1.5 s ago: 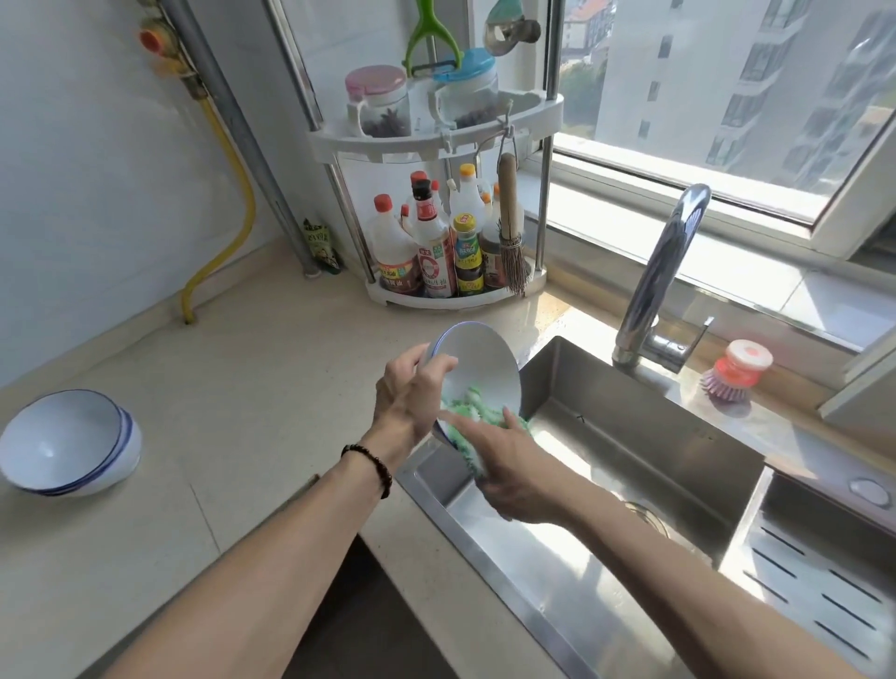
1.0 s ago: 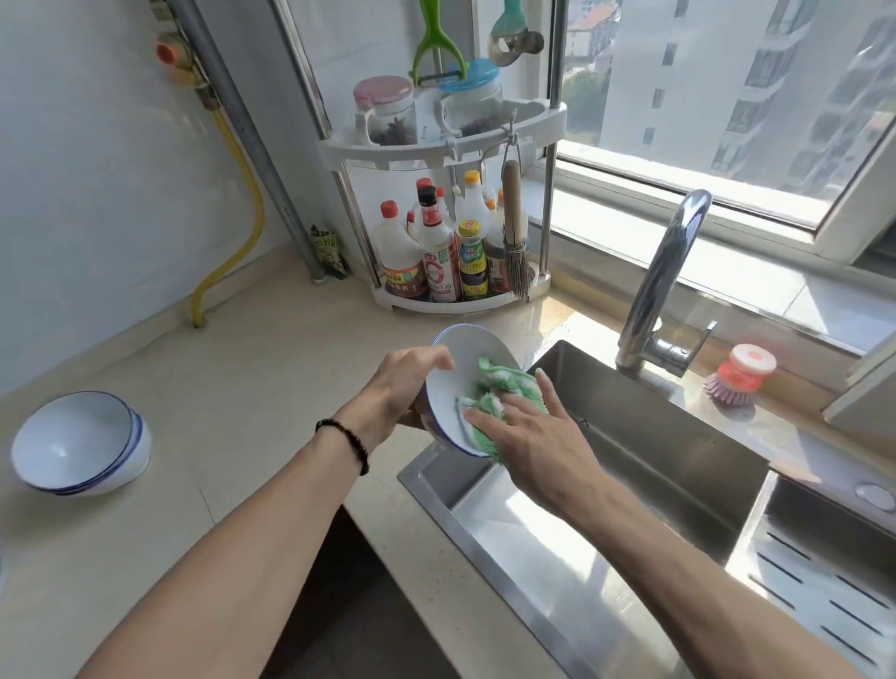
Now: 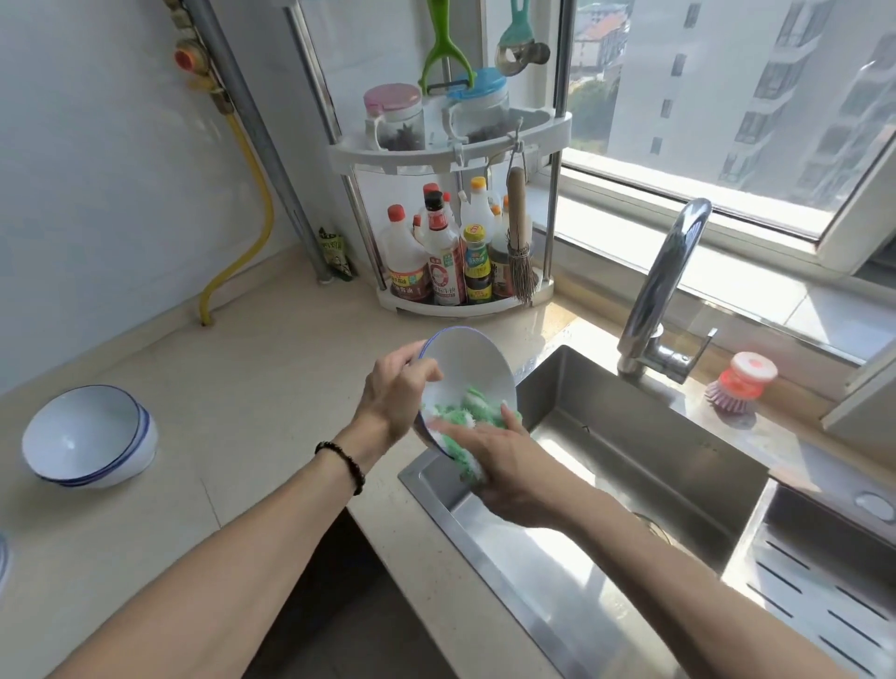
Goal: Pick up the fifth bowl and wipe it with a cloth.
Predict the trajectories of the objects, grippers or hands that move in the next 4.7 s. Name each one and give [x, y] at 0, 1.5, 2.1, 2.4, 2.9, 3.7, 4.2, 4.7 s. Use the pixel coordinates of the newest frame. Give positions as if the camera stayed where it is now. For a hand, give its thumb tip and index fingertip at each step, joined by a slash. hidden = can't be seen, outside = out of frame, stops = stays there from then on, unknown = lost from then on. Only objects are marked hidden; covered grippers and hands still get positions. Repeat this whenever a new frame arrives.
white blue-rimmed bowl with blue flowers: [466, 385] [461, 369] [461, 370] [463, 371] [471, 422] [481, 400] [500, 417] [498, 417]
green and white cloth: [469, 426] [457, 416] [464, 413] [489, 405] [488, 369] [515, 424] [548, 387] [537, 409]
left hand: [439, 370]/[436, 377] [438, 374]/[440, 374] [432, 366]/[428, 379] [449, 391]/[443, 366] [440, 405]/[454, 409] [466, 376]/[468, 378] [487, 452]/[477, 438] [521, 427]/[517, 408]
right hand: [471, 462]/[428, 408] [468, 436]/[437, 408] [479, 447]/[424, 398] [487, 446]/[472, 433] [507, 417]/[452, 377] [517, 467]/[493, 462] [544, 423]/[527, 377] [523, 347]/[492, 361]

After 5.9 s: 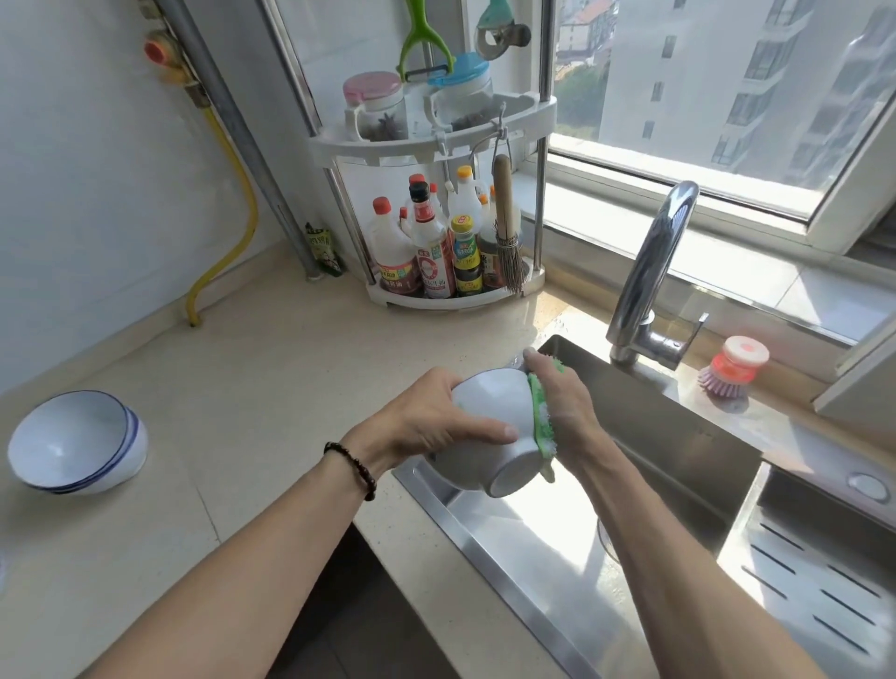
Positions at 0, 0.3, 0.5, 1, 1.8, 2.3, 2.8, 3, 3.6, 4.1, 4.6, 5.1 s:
white blue-rimmed bowl with blue flowers: [490, 428] [476, 403] [459, 396] [471, 409] [469, 401] [465, 390] [474, 394] [479, 387] [466, 380] [462, 413] [470, 397] [368, 422]
green and white cloth: [540, 413] [515, 395] [502, 386] [524, 417] [513, 373] [506, 409] [524, 380] [515, 391] [502, 401] [490, 362] [505, 410] [413, 404]
left hand: [513, 438]/[502, 419] [505, 419]/[493, 408] [494, 400]/[476, 389] [496, 424]/[483, 399] [506, 413]/[491, 391] [497, 404]/[481, 373] [505, 408]/[490, 383] [508, 407]/[493, 388] [493, 404]/[480, 374] [498, 423]/[484, 401] [498, 415]/[481, 394] [405, 417]/[385, 409]
right hand: [525, 348]/[519, 379] [494, 350]/[483, 329] [490, 360]/[478, 329] [510, 350]/[485, 352] [487, 341]/[469, 330] [498, 327]/[474, 329] [493, 316]/[480, 337] [498, 326]/[479, 324] [497, 324]/[474, 326] [468, 330]/[451, 351] [491, 332]/[461, 339] [391, 351]/[363, 345]

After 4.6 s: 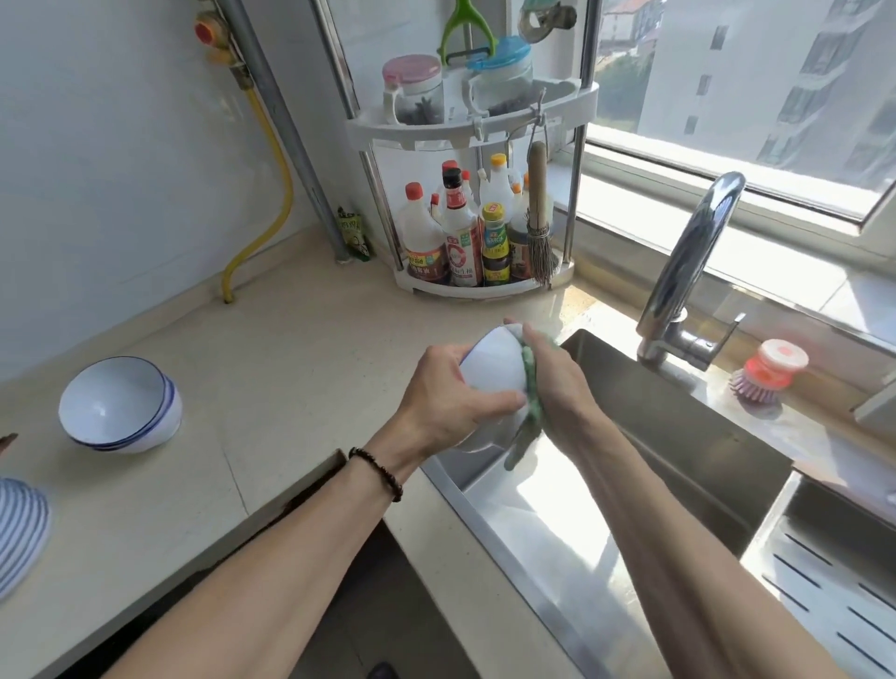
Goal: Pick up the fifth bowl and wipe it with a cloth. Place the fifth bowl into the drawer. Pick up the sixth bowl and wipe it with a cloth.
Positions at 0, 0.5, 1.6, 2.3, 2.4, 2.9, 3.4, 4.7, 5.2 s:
white blue-rimmed bowl with blue flowers: [493, 382] [394, 399] outside outside outside outside outside outside outside
green and white cloth: [528, 398] [436, 385] outside outside outside outside outside [175, 416] [181, 384]
left hand: [520, 401]/[504, 380] [429, 397]/[410, 388] outside outside outside outside outside [87, 444]/[50, 447] [95, 439]/[71, 420]
right hand: [518, 319]/[487, 324] [418, 331]/[391, 325] outside outside outside outside outside [143, 382]/[170, 396] [164, 377]/[159, 370]

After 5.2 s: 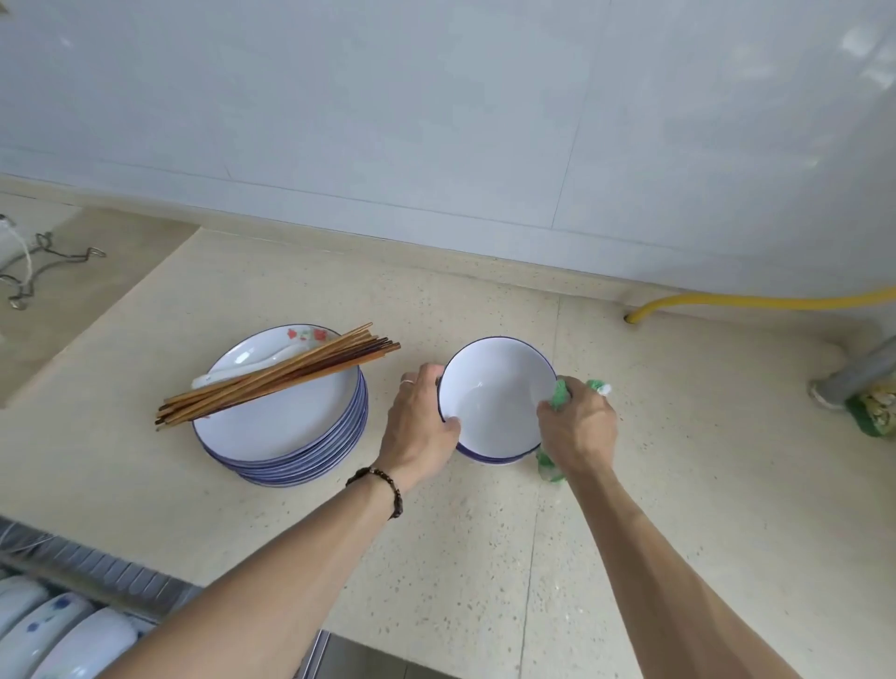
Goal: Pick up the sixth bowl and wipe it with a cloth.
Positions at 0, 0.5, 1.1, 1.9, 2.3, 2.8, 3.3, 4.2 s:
green and white cloth: [559, 427] [575, 464] outside hidden hidden outside outside outside
white blue-rimmed bowl: [497, 398] [506, 407] [737, 637] outside outside outside outside hidden
left hand: [450, 419]/[447, 377] [461, 395]/[455, 374] [723, 597]/[698, 588] outside unknown
right hand: [552, 407]/[547, 384] [567, 431]/[572, 436] outside unknown

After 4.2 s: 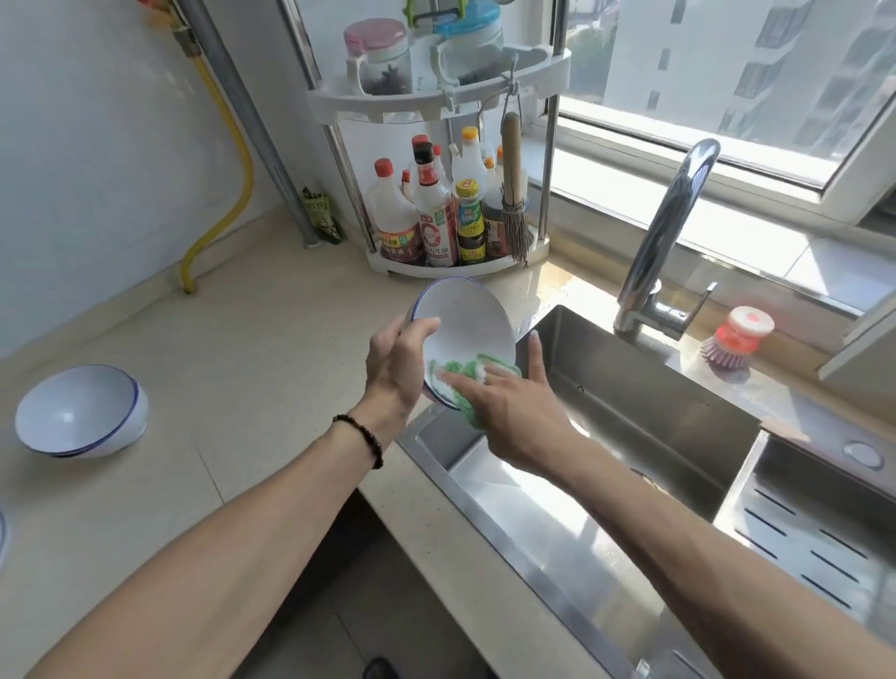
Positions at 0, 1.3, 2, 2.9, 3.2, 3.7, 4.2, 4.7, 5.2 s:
green and white cloth: [473, 382] [461, 390] [466, 390] [488, 369] [495, 374] [487, 372] [464, 389] [465, 391] [491, 375]
white blue-rimmed bowl: [463, 340] [481, 347] [467, 346] [470, 335] [470, 346] [474, 336] [470, 339] [475, 339] [466, 351]
left hand: [440, 312]/[438, 335] [450, 337]/[450, 336] [437, 333]/[430, 343] [441, 321]/[444, 334] [446, 319]/[448, 328] [443, 325]/[451, 328] [440, 326]/[434, 344] [440, 336]/[441, 345] [437, 316]/[433, 346]
right hand: [486, 405]/[442, 360] [469, 419]/[458, 397] [480, 423]/[439, 375] [504, 404]/[454, 351] [510, 402]/[460, 373] [521, 402]/[463, 348] [483, 419]/[426, 365] [478, 418]/[445, 384] [503, 410]/[456, 354]

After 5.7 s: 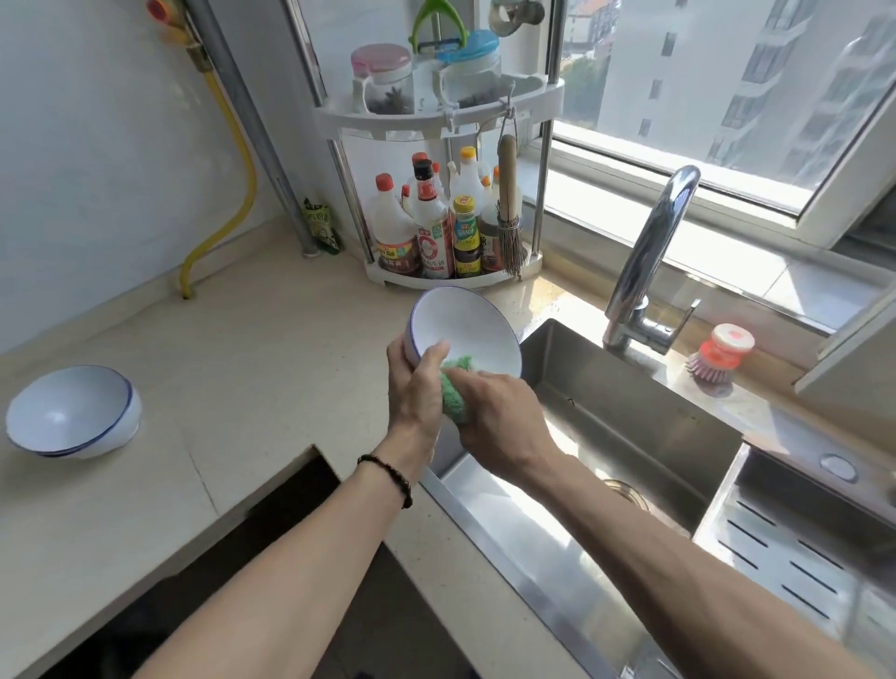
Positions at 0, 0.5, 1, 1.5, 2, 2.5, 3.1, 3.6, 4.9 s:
green and white cloth: [455, 388] [487, 370] [479, 366] [511, 394] [541, 363] [497, 346] [501, 371] [488, 358] [494, 373]
white blue-rimmed bowl: [463, 343] [460, 374] [460, 400] [476, 375] [494, 400] [478, 401] [470, 389] [466, 390] [467, 380]
left hand: [440, 343]/[428, 339] [437, 353]/[445, 358] [434, 375]/[440, 384] [466, 359]/[443, 342] [496, 433]/[487, 416] [505, 406]/[504, 396] [498, 391]/[495, 372] [496, 393]/[494, 376] [494, 400]/[484, 382]
right hand: [471, 412]/[447, 391] [496, 417]/[452, 358] [496, 406]/[444, 370] [520, 419]/[513, 435] [535, 358]/[528, 337] [490, 348]/[494, 319] [498, 329]/[487, 309] [471, 333]/[470, 330] [491, 316]/[469, 334]

